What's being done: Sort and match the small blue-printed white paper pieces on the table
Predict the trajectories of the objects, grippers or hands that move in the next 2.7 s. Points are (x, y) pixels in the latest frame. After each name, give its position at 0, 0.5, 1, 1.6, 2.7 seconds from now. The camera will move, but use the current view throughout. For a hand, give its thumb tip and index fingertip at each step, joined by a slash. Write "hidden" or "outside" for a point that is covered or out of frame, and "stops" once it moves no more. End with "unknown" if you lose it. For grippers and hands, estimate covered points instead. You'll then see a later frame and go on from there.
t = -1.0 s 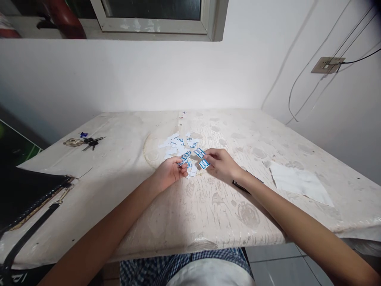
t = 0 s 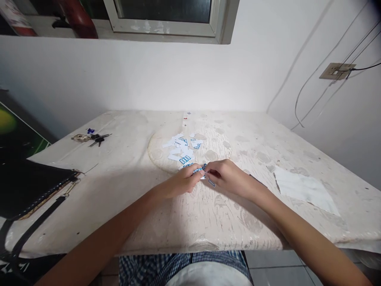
blue-printed white paper piece: (210, 180) (203, 167) hidden hidden hidden
left hand: (205, 169)/(201, 178) (199, 163)/(200, 173) (199, 163)/(199, 171) (202, 170)/(199, 176) (203, 170)/(203, 169)
right hand: (209, 174)/(206, 179) (208, 164)/(202, 163) (204, 166)/(202, 165) (209, 158)/(206, 160) (207, 165)/(203, 164)

